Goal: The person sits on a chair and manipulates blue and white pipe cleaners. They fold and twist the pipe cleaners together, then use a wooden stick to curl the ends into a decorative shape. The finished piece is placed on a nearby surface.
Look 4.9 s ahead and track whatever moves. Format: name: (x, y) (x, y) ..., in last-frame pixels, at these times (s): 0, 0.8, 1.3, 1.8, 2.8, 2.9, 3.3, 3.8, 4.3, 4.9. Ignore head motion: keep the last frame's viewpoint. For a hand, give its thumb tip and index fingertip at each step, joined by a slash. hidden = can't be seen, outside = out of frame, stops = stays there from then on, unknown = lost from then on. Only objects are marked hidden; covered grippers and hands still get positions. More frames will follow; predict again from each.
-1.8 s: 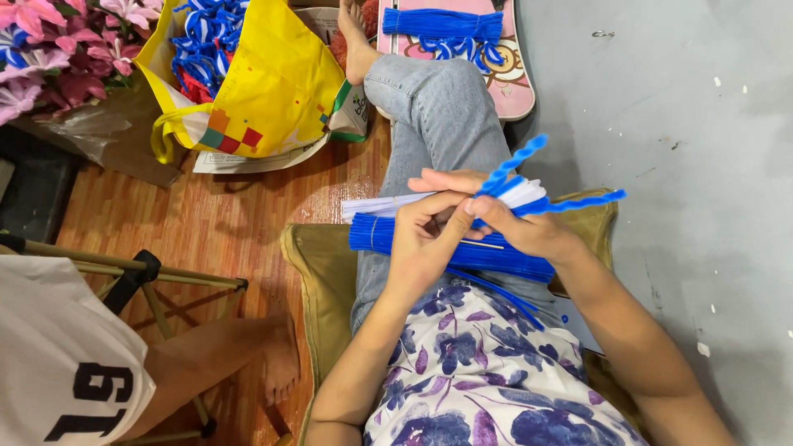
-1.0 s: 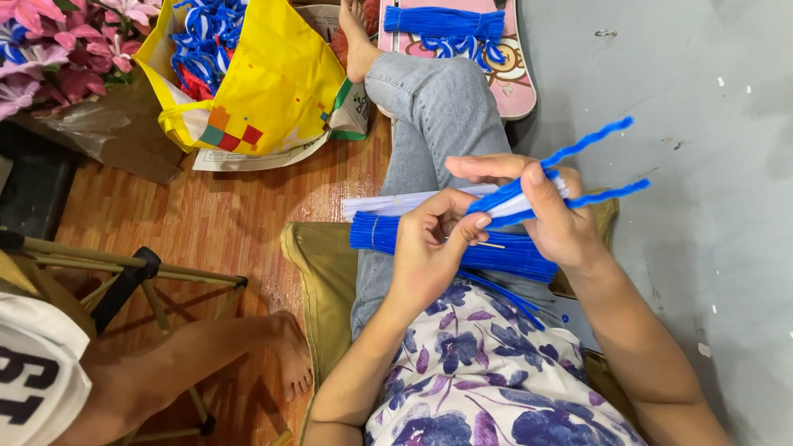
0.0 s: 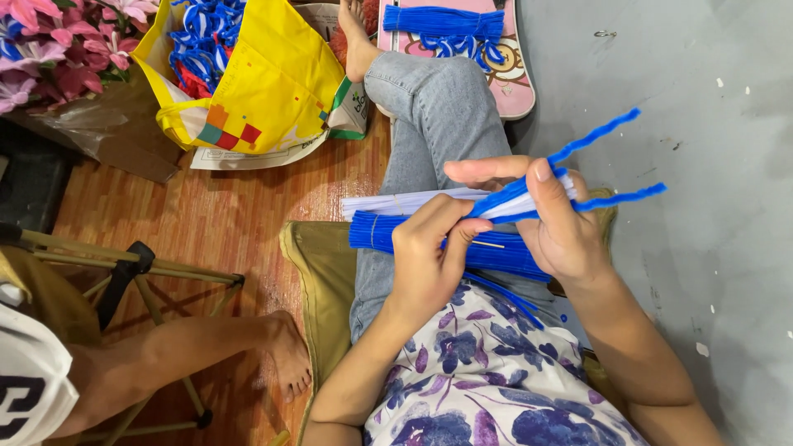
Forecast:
blue and white pipe cleaner petal: (525, 198) (525, 198) (530, 201) (524, 200) (505, 209) (508, 210) (515, 210) (507, 212) (501, 215) (470, 206)
left hand: (491, 214)/(485, 217) (495, 219)/(493, 226) (488, 219)/(481, 217) (492, 215)/(488, 219) (488, 215)/(491, 232) (496, 219)/(489, 224) (491, 227)/(485, 209) (488, 213)/(490, 208) (478, 205)/(482, 196) (458, 200)/(461, 196)
right hand: (541, 162)/(466, 168) (520, 170)/(441, 170) (521, 176)/(441, 170) (532, 173)/(451, 163) (519, 186)/(444, 174) (527, 184)/(449, 173) (525, 191)/(443, 188) (522, 191)/(452, 165) (518, 197)/(457, 169) (520, 190)/(508, 189)

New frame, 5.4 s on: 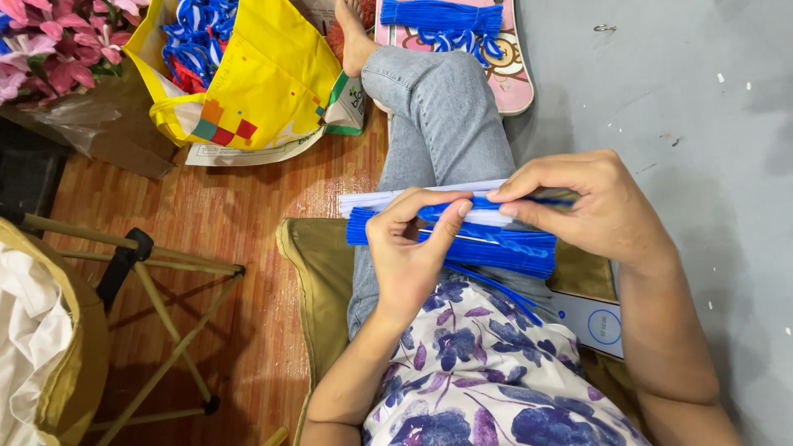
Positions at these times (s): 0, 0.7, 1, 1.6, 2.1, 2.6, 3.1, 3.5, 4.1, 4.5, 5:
blue and white pipe cleaner petal: (473, 207) (469, 200) (470, 200) (468, 203) (466, 198) (462, 197) (461, 197) (461, 202) (432, 185) (426, 184) (419, 188)
left hand: (466, 202)/(467, 197) (478, 204)/(475, 201) (480, 204)/(475, 206) (474, 206)/(462, 216) (477, 197)/(472, 191) (474, 193)/(469, 197) (474, 196)/(464, 191) (486, 200)/(474, 194) (442, 177)/(435, 174) (448, 178)/(441, 172) (433, 182)/(425, 181)
right hand: (500, 210)/(499, 203) (495, 193)/(496, 192) (500, 187)/(499, 185) (495, 200)/(496, 198) (483, 200)/(485, 200) (485, 199)/(484, 189) (477, 204)/(478, 193) (483, 208)/(485, 199) (486, 187)/(522, 173) (483, 168)/(479, 173) (444, 193)/(448, 200)

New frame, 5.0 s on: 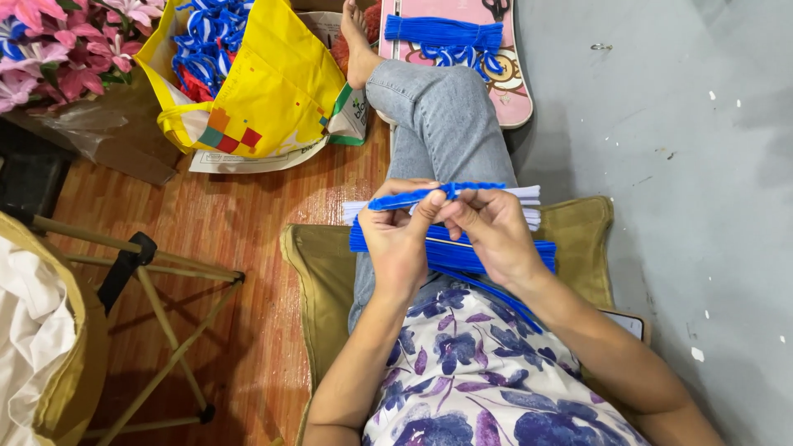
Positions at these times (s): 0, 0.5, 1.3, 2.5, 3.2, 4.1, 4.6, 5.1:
blue and white pipe cleaner petal: (424, 196) (431, 196) (427, 209) (479, 174) (477, 201) (471, 184) (456, 183) (480, 19)
left hand: (438, 190)/(429, 189) (459, 194)/(452, 190) (448, 190)/(442, 203) (484, 205)/(479, 205) (466, 193)/(476, 206) (462, 196)/(453, 208) (448, 187)/(442, 196) (441, 206)/(428, 164)
right hand: (447, 201)/(452, 208) (474, 199)/(471, 199) (451, 205)/(450, 214) (488, 208)/(493, 177) (473, 202)/(481, 200) (467, 176)/(449, 160) (473, 183)/(460, 169) (513, 34)/outside

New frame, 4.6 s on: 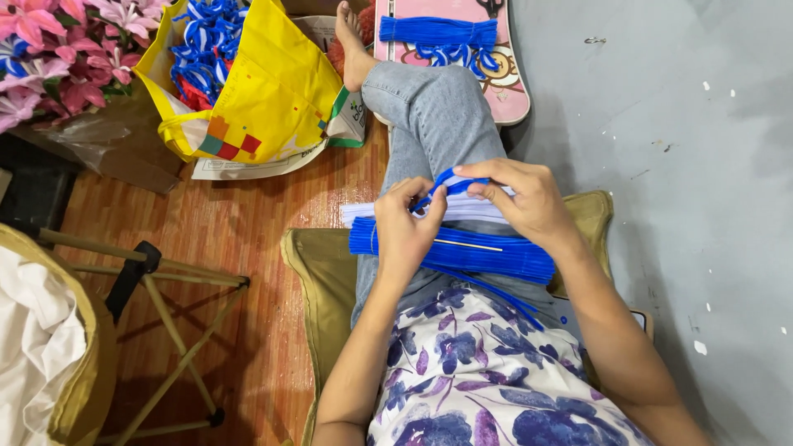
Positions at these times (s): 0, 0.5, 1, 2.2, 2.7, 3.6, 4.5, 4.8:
blue and white pipe cleaner petal: (451, 183) (470, 19) hidden hidden hidden hidden hidden hidden
single white pipe cleaner: hidden hidden hidden hidden hidden (461, 242) (651, 125) (422, 232)
single blue pipe cleaner: hidden hidden hidden hidden hidden hidden (555, 154) (449, 266)
left hand: (443, 187)/(437, 197) (437, 206)/(423, 165) (427, 280)/(438, 186) (453, 279)/(458, 191) (456, 273)/(456, 193) (450, 271)/(456, 192) (454, 267)/(459, 191) (453, 266)/(457, 193)
right hand: (467, 183)/(454, 169) (504, 32)/outside (471, 231)/(471, 231) (490, 223)/(494, 219) (489, 210)/(490, 209) (488, 290)/(496, 291) (686, 206)/(670, 209) (477, 265)/(487, 268)

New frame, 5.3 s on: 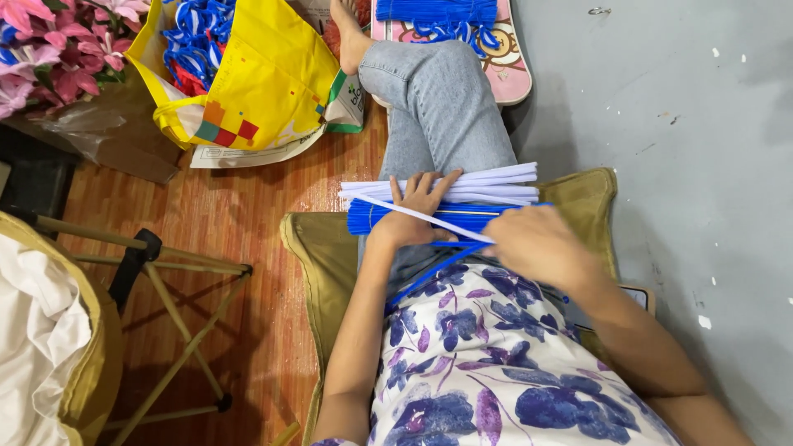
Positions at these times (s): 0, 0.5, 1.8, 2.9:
single white pipe cleaner: (428, 219) (441, 165) (424, 150) (408, 196)
single blue pipe cleaner: (446, 263) (444, 212) (425, 165) (412, 200)
left hand: (453, 244)/(458, 172) (383, 202)/(364, 147) (425, 145)/(453, 127) (366, 142)/(393, 126)
right hand: (490, 252)/(502, 249) (505, 216)/(516, 212) (454, 195)/(443, 210) (433, 227)/(414, 240)

